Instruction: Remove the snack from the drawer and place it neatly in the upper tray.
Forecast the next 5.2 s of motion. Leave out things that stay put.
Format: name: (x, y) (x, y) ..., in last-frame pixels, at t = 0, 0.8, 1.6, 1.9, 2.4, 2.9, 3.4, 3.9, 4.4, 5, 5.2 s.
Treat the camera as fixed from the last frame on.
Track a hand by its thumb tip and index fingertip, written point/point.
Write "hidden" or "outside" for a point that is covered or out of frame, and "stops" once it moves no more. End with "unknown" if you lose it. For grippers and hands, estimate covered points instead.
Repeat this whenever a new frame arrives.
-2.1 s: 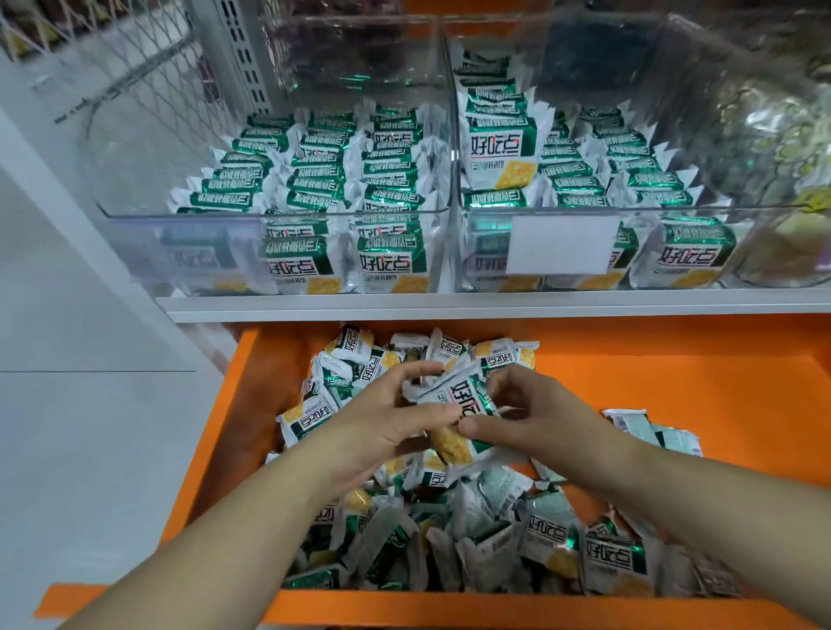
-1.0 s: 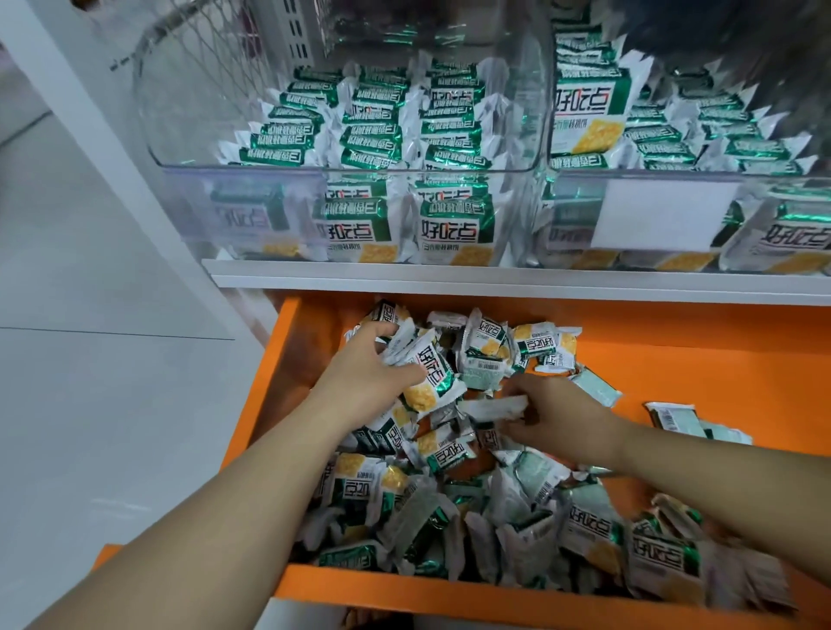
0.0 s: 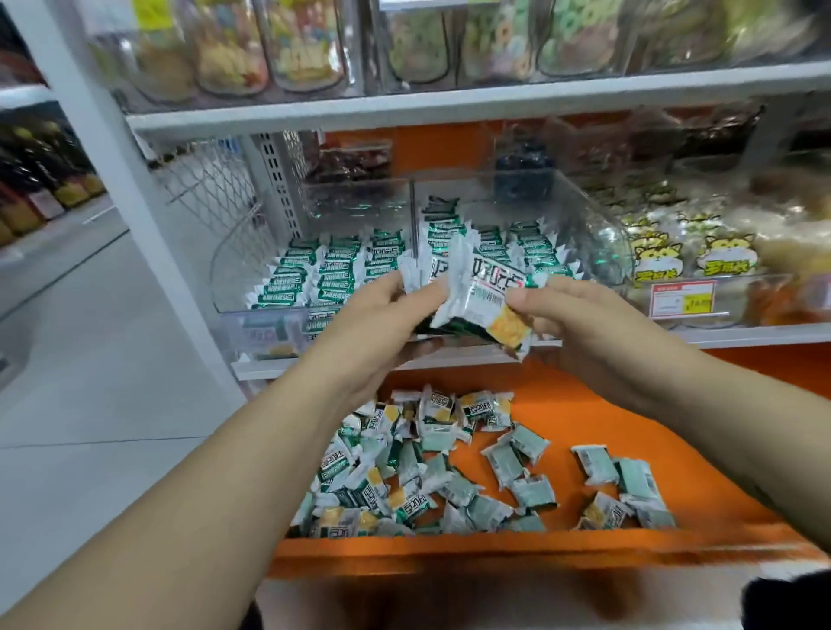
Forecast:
bunch of green-white snack packets: (448, 288) (482, 286) (455, 273) (455, 273) (452, 279) stops
green-white snack packet: (488, 297) (486, 288) (456, 281) (454, 281) (452, 287) stops
left hand: (463, 270)/(439, 285) (461, 278)/(438, 257) (420, 286)/(413, 263) (422, 287)/(414, 260) (416, 290)/(411, 259) (411, 293)/(410, 254) (411, 292)/(409, 251) (452, 383)/(466, 374) (500, 440)/(504, 434) (491, 471)/(514, 450) (483, 472)/(508, 453)
right hand: (499, 300)/(517, 318) (467, 306)/(466, 251) (447, 285)/(449, 247) (443, 280)/(444, 237) (455, 267)/(438, 251) (437, 288)/(440, 246) (442, 307)/(426, 262) (533, 399)/(530, 397) (601, 464)/(596, 445) (606, 486)/(574, 448) (623, 483)/(574, 455)

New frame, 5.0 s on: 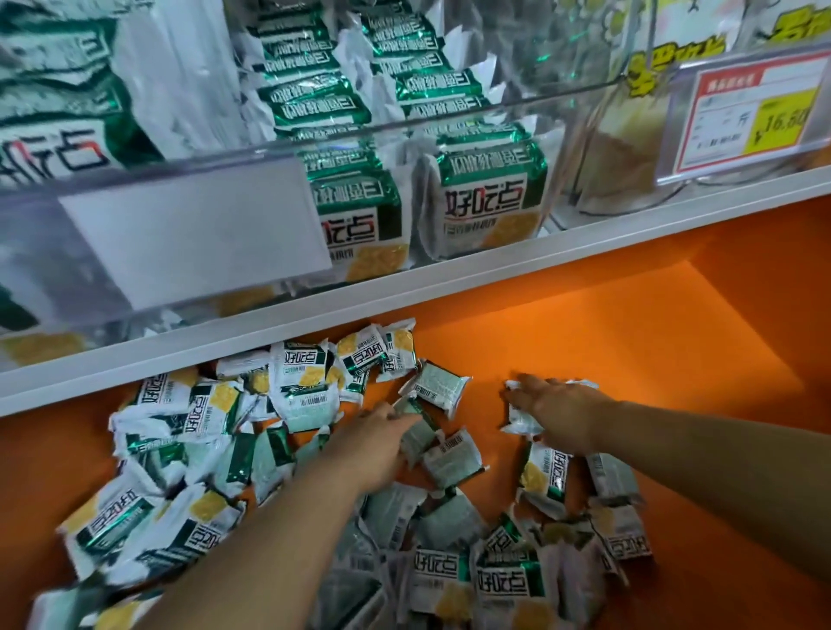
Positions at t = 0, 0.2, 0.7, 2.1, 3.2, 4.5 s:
bunch of green-white snack packets: (545, 473) (534, 469) (508, 456) hidden hidden hidden
left hand: (391, 447)/(421, 405) (379, 452)/(414, 411) (374, 458)/(406, 422) outside/(242, 549) unknown
right hand: (543, 429)/(500, 382) (565, 421)/(501, 392) (519, 444)/(533, 424) unknown

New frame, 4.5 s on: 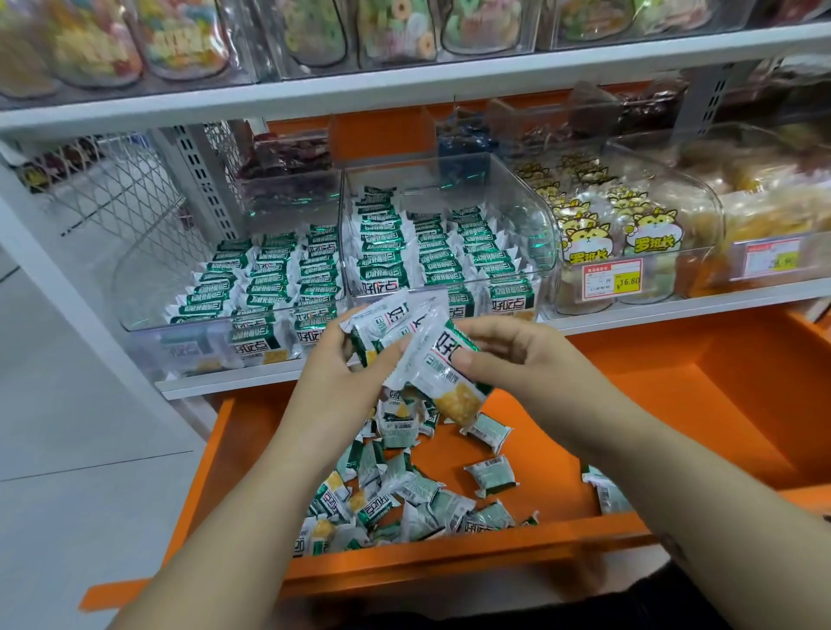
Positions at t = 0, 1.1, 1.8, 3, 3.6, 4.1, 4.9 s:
bunch of green-white snack packets: (415, 348) (432, 313) (458, 201) (420, 199) (422, 200) (422, 203) (424, 194)
left hand: (415, 335)/(395, 303) (453, 325)/(386, 250) (348, 186)/(345, 182) (345, 197)/(362, 172) (347, 197)/(363, 177) (346, 197)/(363, 175) (356, 248)/(379, 242)
right hand: (450, 357)/(437, 329) (432, 355)/(425, 297) (441, 229)/(454, 178) (419, 198)/(406, 173) (415, 197)/(418, 166) (449, 209)/(407, 183) (412, 254)/(407, 259)

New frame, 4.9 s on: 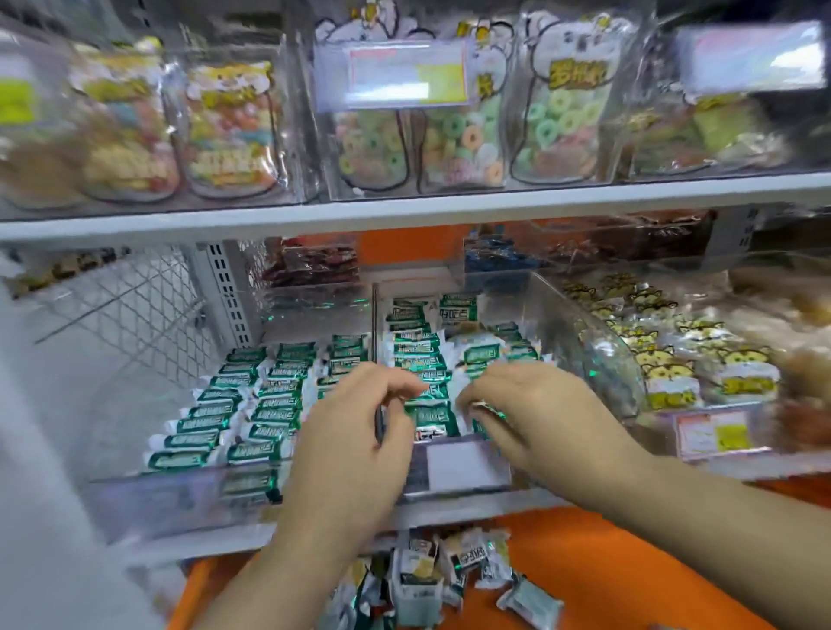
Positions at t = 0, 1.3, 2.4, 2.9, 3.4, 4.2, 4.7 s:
bunch of green-white snack packets: hidden hidden outside outside outside (444, 620) outside
green-white snack packet: (532, 603) (532, 603) hidden hidden (529, 608) outside outside
left hand: (402, 396)/(438, 398) outside outside/(446, 603) (471, 602)/(467, 598) (456, 623)/(446, 587) (449, 609)/(436, 577) outside/(461, 586)

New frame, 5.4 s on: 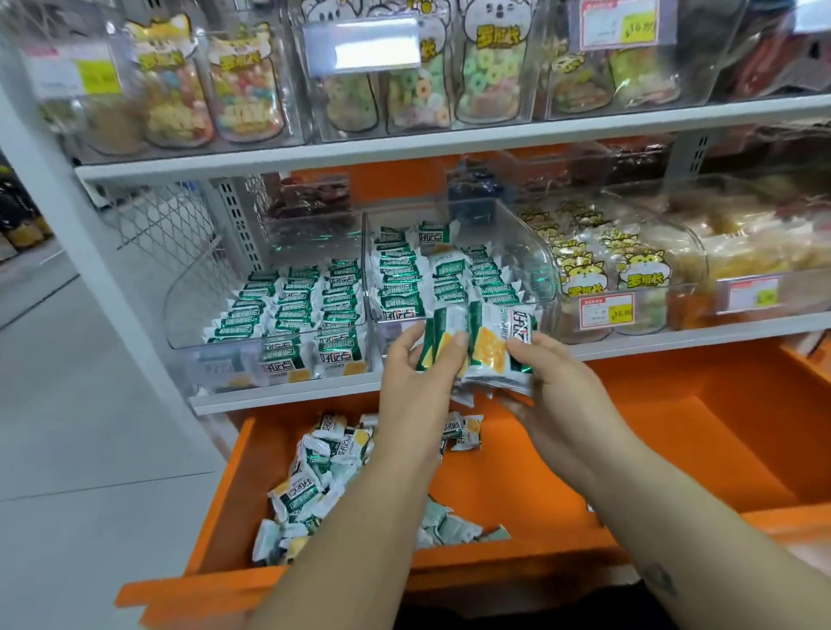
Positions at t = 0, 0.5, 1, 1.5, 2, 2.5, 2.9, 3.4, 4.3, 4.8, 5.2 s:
bunch of green-white snack packets: (478, 344) (479, 340) (497, 270) (489, 256) (488, 257) (465, 254) (448, 261) (440, 262) (443, 267) (451, 268) (451, 268)
green-white snack packet: (501, 340) (498, 335) (492, 275) hidden hidden hidden hidden hidden hidden hidden hidden
left hand: (474, 321)/(432, 307) (488, 328)/(458, 317) (443, 288)/(447, 275) (434, 245)/(440, 239) (448, 277)/(441, 251) (435, 246)/(437, 231) (428, 228)/(425, 235) (422, 225)/(426, 232) (430, 239)/(434, 228) (426, 230)/(438, 223) (415, 380)/(428, 382)
right hand: (501, 340)/(503, 328) (480, 345)/(457, 347) (475, 301)/(502, 233) (483, 282)/(477, 207) (483, 284)/(474, 212) (472, 276)/(446, 213) (451, 279)/(427, 229) (439, 258)/(430, 233) (445, 262)/(436, 242) (450, 260)/(441, 230) (455, 374)/(451, 380)

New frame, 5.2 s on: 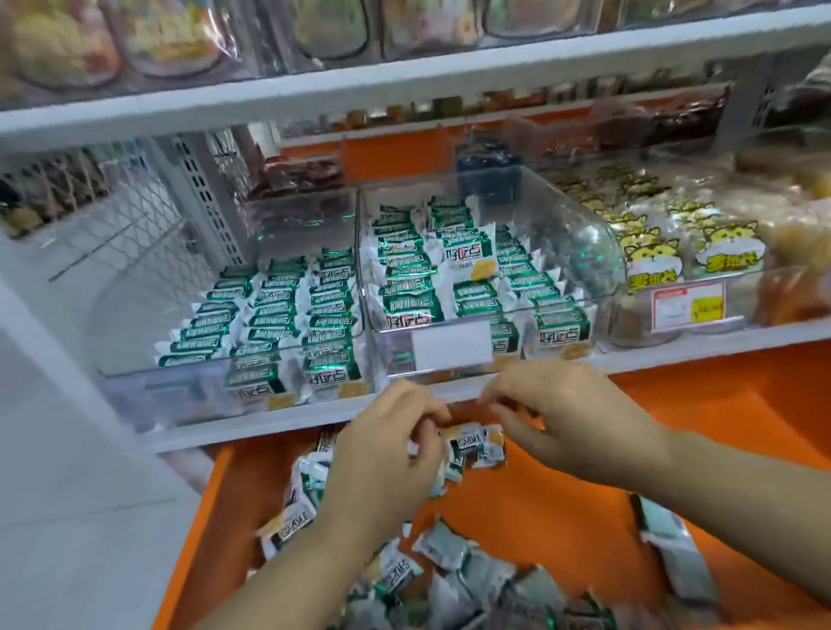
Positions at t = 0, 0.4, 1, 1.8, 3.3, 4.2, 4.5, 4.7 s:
bunch of green-white snack packets: hidden hidden hidden (467, 493) (427, 481) (417, 494) stops
green-white snack packet: hidden hidden hidden (468, 508) (468, 508) (491, 529) stops
left hand: (433, 417)/(451, 418) (394, 478)/(410, 474) (379, 498)/(394, 461) (380, 516)/(391, 479) (415, 495)/(399, 452) (425, 486)/(409, 458) (426, 486)/(406, 453) (433, 491)/(412, 447)
right hand: (489, 407)/(483, 413) (484, 495)/(467, 484) (472, 490)/(457, 432) (475, 513)/(470, 476) (438, 493)/(443, 455) (495, 545)/(477, 491) (502, 533)/(478, 500) (503, 534)/(474, 504)

